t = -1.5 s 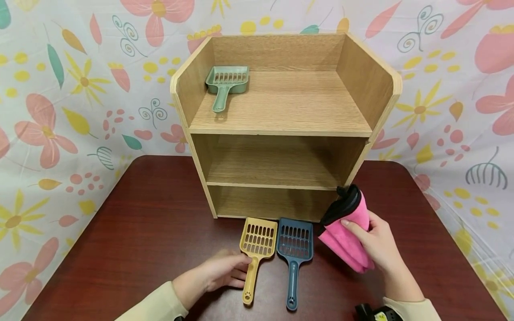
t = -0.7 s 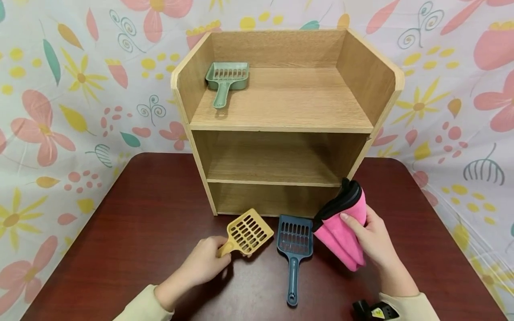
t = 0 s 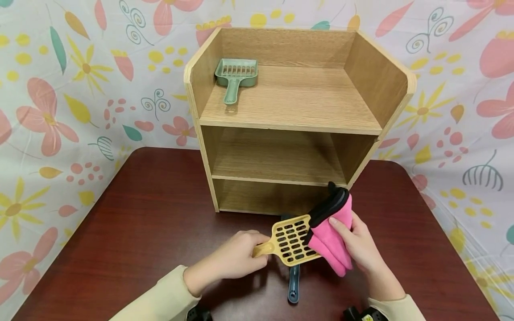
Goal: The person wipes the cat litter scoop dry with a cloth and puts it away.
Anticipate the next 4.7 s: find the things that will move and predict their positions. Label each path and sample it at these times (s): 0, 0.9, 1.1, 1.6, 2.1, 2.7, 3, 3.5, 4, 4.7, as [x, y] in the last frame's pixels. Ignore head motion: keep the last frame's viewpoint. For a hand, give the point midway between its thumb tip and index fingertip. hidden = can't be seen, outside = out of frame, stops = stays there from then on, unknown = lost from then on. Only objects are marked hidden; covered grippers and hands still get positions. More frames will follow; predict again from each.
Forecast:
yellow litter scoop: [285, 243] [287, 232] [286, 233] [279, 236] [283, 234] [286, 234] [286, 242] [286, 255] [288, 251] [285, 254]
pink and black cloth: [332, 228] [325, 223] [333, 222] [306, 227] [314, 232] [319, 232] [317, 244] [316, 258] [320, 251] [313, 252]
left hand: [278, 251] [279, 241] [277, 244] [277, 245] [279, 237] [278, 237] [279, 242] [284, 249] stops
right hand: [338, 217] [332, 226] [349, 218] [317, 241] [322, 216] [324, 217] [315, 228] [305, 239] [312, 233] [303, 233]

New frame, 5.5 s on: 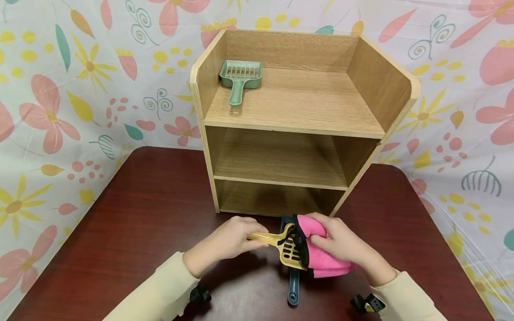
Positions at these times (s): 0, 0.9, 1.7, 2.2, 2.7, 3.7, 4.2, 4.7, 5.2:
yellow litter scoop: [288, 244] [285, 253] [287, 236] [288, 232] [292, 216] stops
pink and black cloth: [320, 248] [314, 253] [315, 237] [315, 239] [311, 234] [323, 226] [313, 232] [324, 226] [318, 229]
left hand: [276, 241] [280, 244] [276, 236] [276, 235] [281, 230] [288, 232] [294, 234] [287, 233] [293, 234]
right hand: [316, 230] [306, 232] [321, 221] [324, 221] [325, 217] [337, 211] [321, 215] [336, 211] [326, 214]

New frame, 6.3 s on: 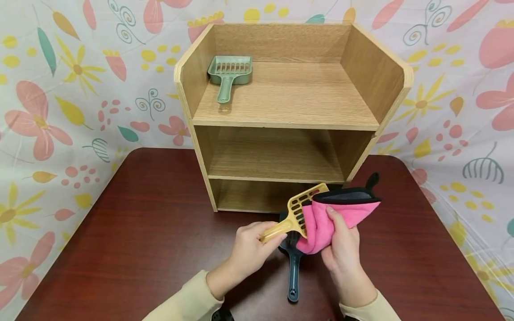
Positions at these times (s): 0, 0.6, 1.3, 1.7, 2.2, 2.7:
pink and black cloth: [332, 218] [321, 226] [328, 223] [314, 227] [324, 221] [316, 225]
right hand: [340, 202] [325, 209] [333, 206] [316, 215] [332, 208] [321, 212]

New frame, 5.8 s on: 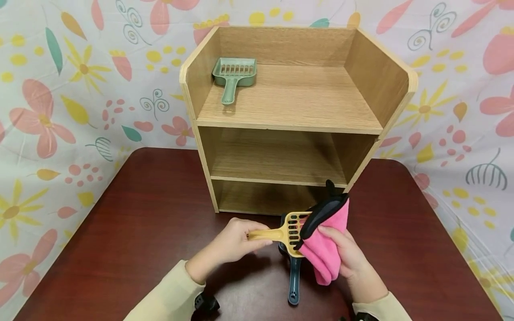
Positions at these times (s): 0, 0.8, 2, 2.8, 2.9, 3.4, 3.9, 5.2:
yellow litter scoop: [292, 234] [296, 231] [295, 220] [296, 224] [296, 233] [292, 244] [286, 268] [290, 234]
pink and black cloth: [325, 235] [331, 231] [320, 234] [329, 231] [331, 232] [322, 247] [309, 260] [323, 233]
left hand: [280, 239] [281, 235] [289, 235] [286, 236] [286, 240] [282, 245] [283, 253] [280, 238]
right hand: [325, 224] [334, 217] [326, 221] [330, 220] [329, 223] [321, 237] [302, 249] [332, 215]

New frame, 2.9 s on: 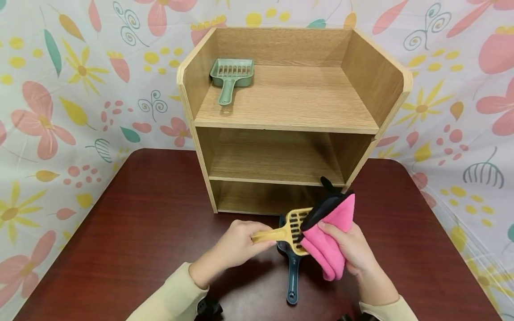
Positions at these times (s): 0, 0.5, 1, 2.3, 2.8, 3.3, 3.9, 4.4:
yellow litter scoop: [294, 233] [290, 243] [285, 267] [289, 233] [287, 232] [284, 235] [286, 232] [284, 231]
pink and black cloth: [329, 232] [320, 246] [307, 259] [321, 233] [324, 230] [316, 228] [316, 231] [314, 232]
left hand: [284, 240] [281, 244] [281, 252] [278, 238] [275, 236] [281, 236] [276, 235] [282, 233]
right hand: [327, 223] [319, 236] [300, 249] [330, 214] [337, 211] [307, 224] [317, 223] [308, 225]

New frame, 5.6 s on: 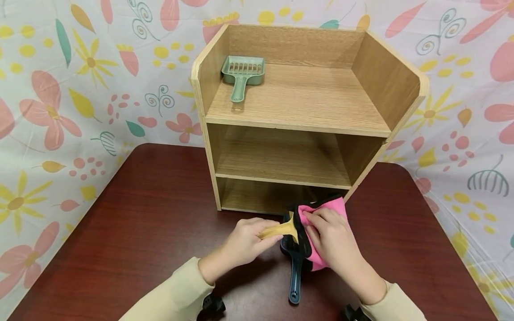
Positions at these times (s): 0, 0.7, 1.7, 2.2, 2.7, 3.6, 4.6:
yellow litter scoop: [291, 229] [290, 223] [294, 225] [283, 215] [283, 214] stops
pink and black cloth: [320, 231] [329, 227] [321, 231] [310, 222] [313, 221] [334, 230] [344, 229]
left hand: [289, 231] [278, 228] [285, 229] [274, 220] [273, 219] [273, 217] [265, 215]
right hand: [314, 219] [336, 211] [322, 218] [316, 242] [327, 235] [345, 222] [365, 216]

